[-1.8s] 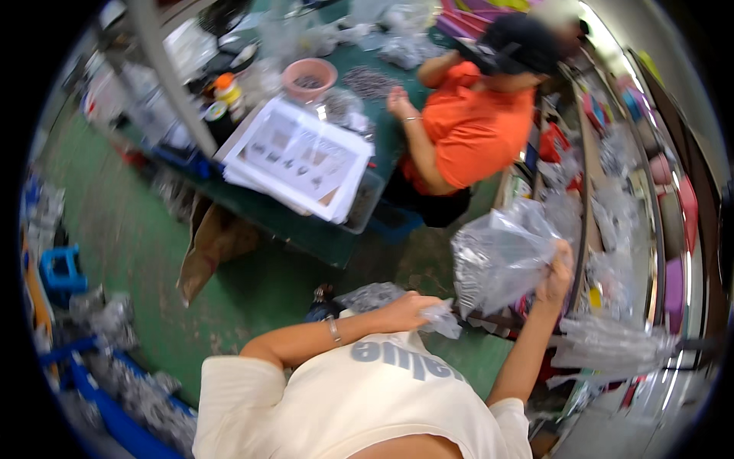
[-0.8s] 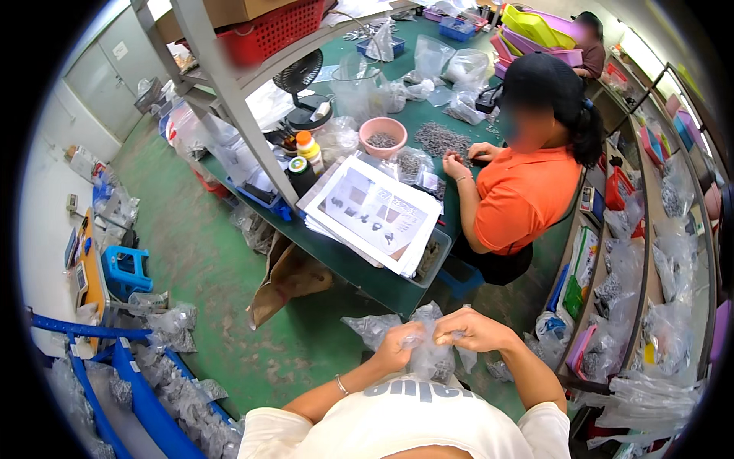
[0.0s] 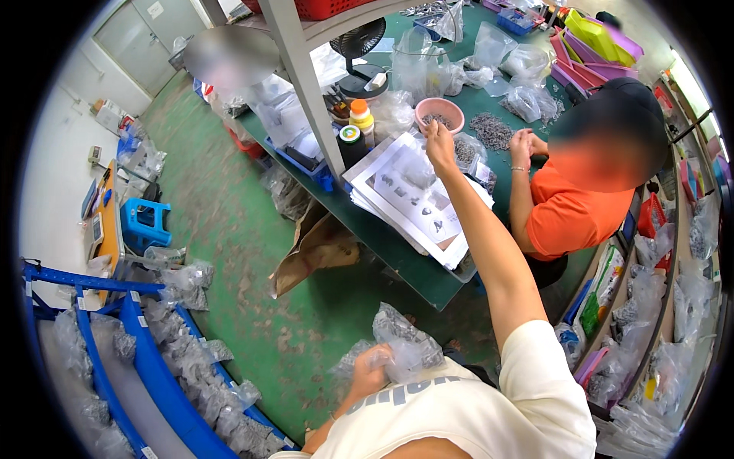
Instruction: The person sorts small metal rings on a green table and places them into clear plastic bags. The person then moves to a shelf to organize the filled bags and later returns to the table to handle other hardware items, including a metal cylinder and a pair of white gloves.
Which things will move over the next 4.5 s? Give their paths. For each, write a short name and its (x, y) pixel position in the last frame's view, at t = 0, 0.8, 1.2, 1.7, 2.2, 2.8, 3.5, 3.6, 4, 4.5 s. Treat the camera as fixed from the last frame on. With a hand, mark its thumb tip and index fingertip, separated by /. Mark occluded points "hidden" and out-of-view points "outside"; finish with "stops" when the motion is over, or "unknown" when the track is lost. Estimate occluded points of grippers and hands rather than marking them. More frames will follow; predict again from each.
clear bag of small silver parts: (404, 335) (407, 330) (472, 339) (572, 373) (642, 357) (670, 337) (690, 290) stops
clear bag of chunky metal buckles: (353, 361) (357, 356) (426, 348) (582, 374) (637, 333) (674, 289) (701, 296) (694, 306) (682, 311) (682, 316)
left hand: (385, 360)/(392, 362) (394, 356)/(403, 355) (466, 362)/(475, 365) (590, 357)/(590, 362) (649, 315)/(647, 319) (680, 279)/(678, 284) (706, 290)/(706, 293) (708, 294)/(708, 297) (699, 290)/(700, 296) (671, 297)/(676, 301)
right hand: (427, 121)/(427, 127) (432, 248)/(439, 230) (461, 369)/(483, 333) (585, 384)/(583, 379) (658, 371)/(657, 362) (679, 342)/(678, 340) (678, 298)/(684, 307) (679, 299)/(683, 307) (686, 326)/(682, 324) (680, 311)/(681, 310)

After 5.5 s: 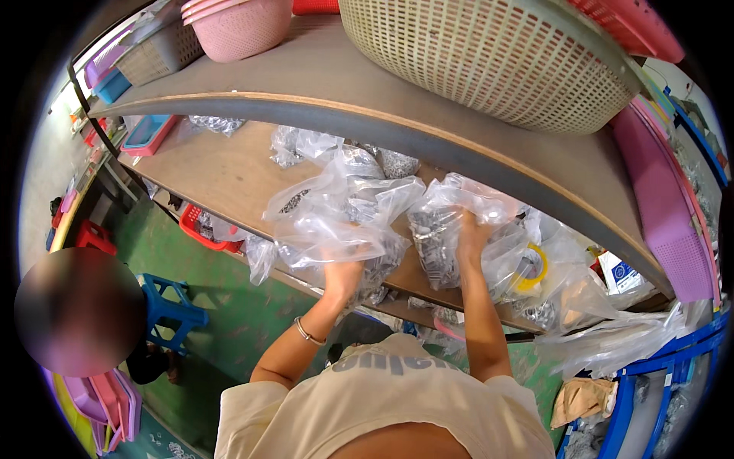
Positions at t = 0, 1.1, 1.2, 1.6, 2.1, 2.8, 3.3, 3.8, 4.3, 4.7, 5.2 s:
clear bag of chunky metal buckles: (442, 235) (505, 276) (504, 277) (481, 292) (405, 259) (369, 291) (414, 271) (401, 247) (385, 255) (370, 236) (406, 243)
clear bag of grey metal fittings: (350, 241) (430, 225) (434, 229) (421, 233) stops
left hand: (368, 238)/(364, 232) (428, 199)/(431, 187) (428, 222)/(437, 214) (447, 294)/(464, 212) (395, 309)/(406, 261) (396, 291)/(392, 264) (348, 245)/(360, 243) (411, 155)/(413, 145) (389, 190)/(393, 180) (367, 180)/(378, 163) (383, 175)/(388, 162)
right hand: (461, 205)/(469, 196) (562, 243)/(558, 234) (558, 240)/(555, 239) (534, 233)/(515, 216) (458, 191)/(445, 187) (387, 335)/(359, 273) (441, 190)/(434, 188) (439, 177)/(429, 179) (438, 207)/(426, 202) (424, 213)/(417, 206) (450, 222)/(439, 214)

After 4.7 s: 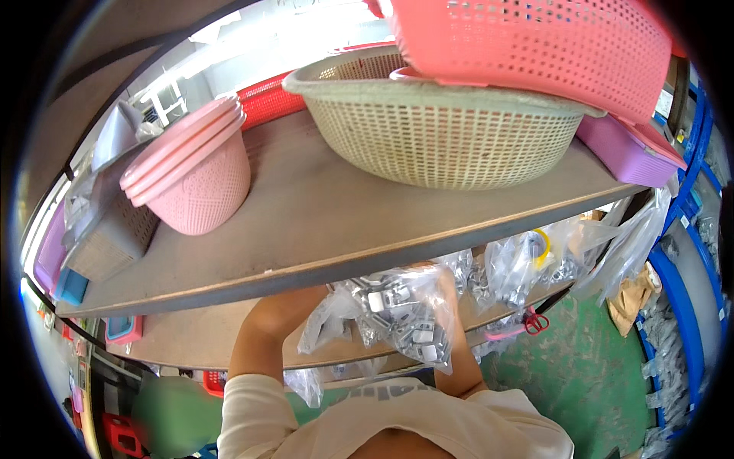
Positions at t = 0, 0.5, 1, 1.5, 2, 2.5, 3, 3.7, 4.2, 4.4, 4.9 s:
clear bag of chunky metal buckles: (401, 312) (431, 297) (425, 300) (416, 281) (440, 279) (455, 255) (459, 252) (448, 255) (447, 255) stops
left hand: (377, 271)/(375, 250) (377, 255)/(372, 241) (404, 273)/(404, 267) (384, 231)/(390, 223) (415, 230)/(419, 225) (461, 230)/(454, 220) (436, 235)/(426, 219) (425, 246)/(425, 247) (425, 239)/(425, 243) (424, 237)/(425, 240) (415, 235)/(417, 243)
right hand: (434, 266)/(422, 263) (455, 258)/(440, 256) (442, 257)/(435, 251) (427, 290)/(450, 257) (436, 278)/(463, 245) (451, 247)/(460, 213) (478, 211)/(483, 197) unknown

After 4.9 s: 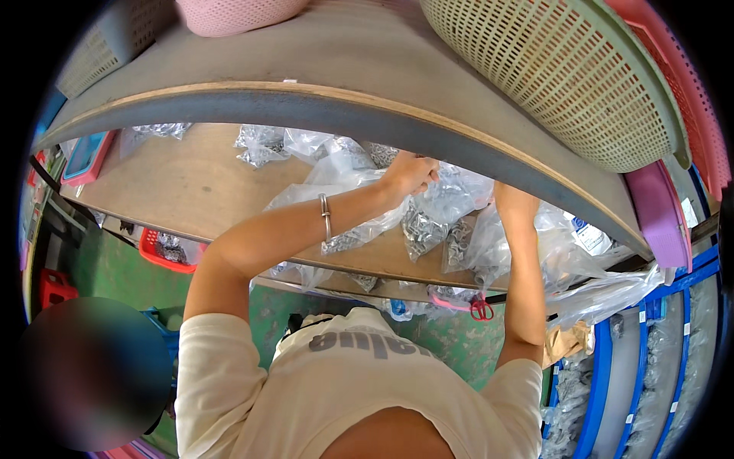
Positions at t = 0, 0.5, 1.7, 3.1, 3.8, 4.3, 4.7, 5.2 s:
clear bag of chunky metal buckles: (456, 193) (457, 194) (445, 201) (446, 181) (446, 181) (446, 181) hidden hidden
clear bag of silver rings: (461, 244) (461, 244) (461, 244) (461, 244) (459, 234) (467, 247) (462, 249) (406, 232)
empty clear plastic bag: (491, 247) (500, 241) (479, 289) (454, 356) (429, 319) (432, 327) (440, 334) (422, 319)
left hand: (435, 164)/(434, 172) (436, 158)/(433, 173) (427, 170)/(416, 181) (407, 112)/(399, 124) (428, 262)/(425, 226) (443, 245)/(443, 232) (433, 231)/(435, 245) (377, 237)/(389, 243)
right hand: (503, 170)/(505, 160) (524, 164)/(534, 153) (466, 201)/(475, 188) (474, 281)/(479, 286) (456, 251)/(456, 250) (483, 275)/(477, 274) (501, 276)/(492, 276) (449, 270)/(443, 255)

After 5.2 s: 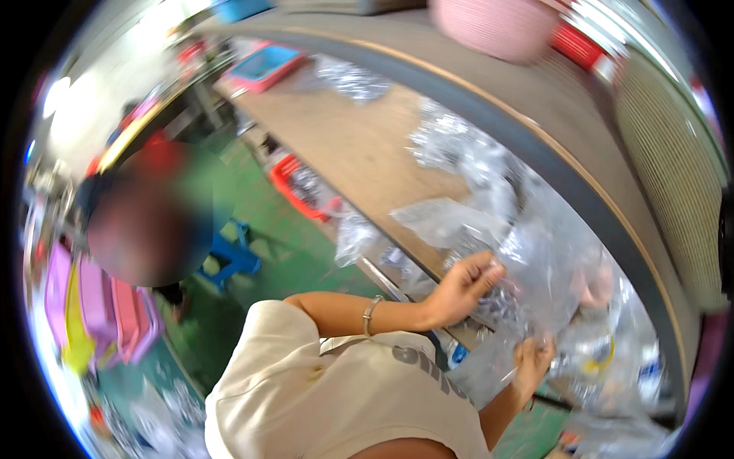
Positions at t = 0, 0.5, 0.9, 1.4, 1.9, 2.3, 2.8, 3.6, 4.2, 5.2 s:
clear bag of silver rings: (522, 281) (367, 217) (215, 188) (185, 185) (183, 176) (191, 176) (210, 232) (226, 208) (222, 191) (229, 187)
empty clear plastic bag: (484, 367) (403, 316) (259, 256) (222, 237) (222, 231) (233, 233) (240, 254) (243, 202) (231, 187) (234, 195)
left hand: (500, 271)/(505, 282) (347, 281)/(343, 207) (210, 235)/(214, 199) (175, 215)/(186, 193) (170, 214)/(177, 184) (179, 223)/(179, 187) (210, 247)/(203, 232) (222, 210)/(223, 200) (217, 188)/(222, 188) (217, 185)/(223, 179)
right hand: (533, 336)/(534, 322) (417, 251)/(412, 233) (255, 198)/(255, 194) (220, 184)/(216, 187) (221, 181)/(217, 180) (228, 182)/(227, 181) (226, 243)/(228, 238) (237, 207)/(238, 206) (230, 193)/(231, 192) (237, 197)/(240, 194)

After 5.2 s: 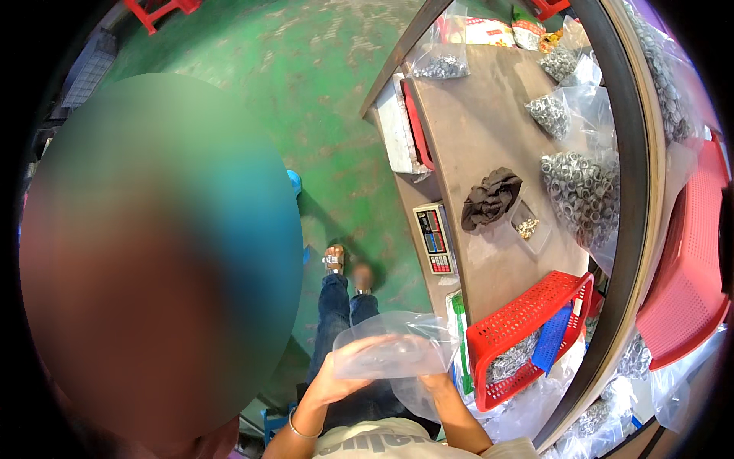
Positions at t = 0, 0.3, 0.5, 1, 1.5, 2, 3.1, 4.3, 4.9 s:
clear bag of silver rings: (393, 347) (394, 332) (397, 332) (440, 384) outside outside outside outside outside
empty clear plastic bag: (415, 396) (411, 397) (415, 409) (433, 451) outside outside outside outside outside
left hand: (377, 370)/(387, 340) (383, 372)/(380, 329) (380, 369)/(390, 333) (407, 403)/(435, 373) outside outside outside outside outside
right hand: (401, 360)/(402, 341) (406, 366)/(408, 351) (420, 368)/(420, 352) (472, 411)/(458, 403) outside outside outside outside outside

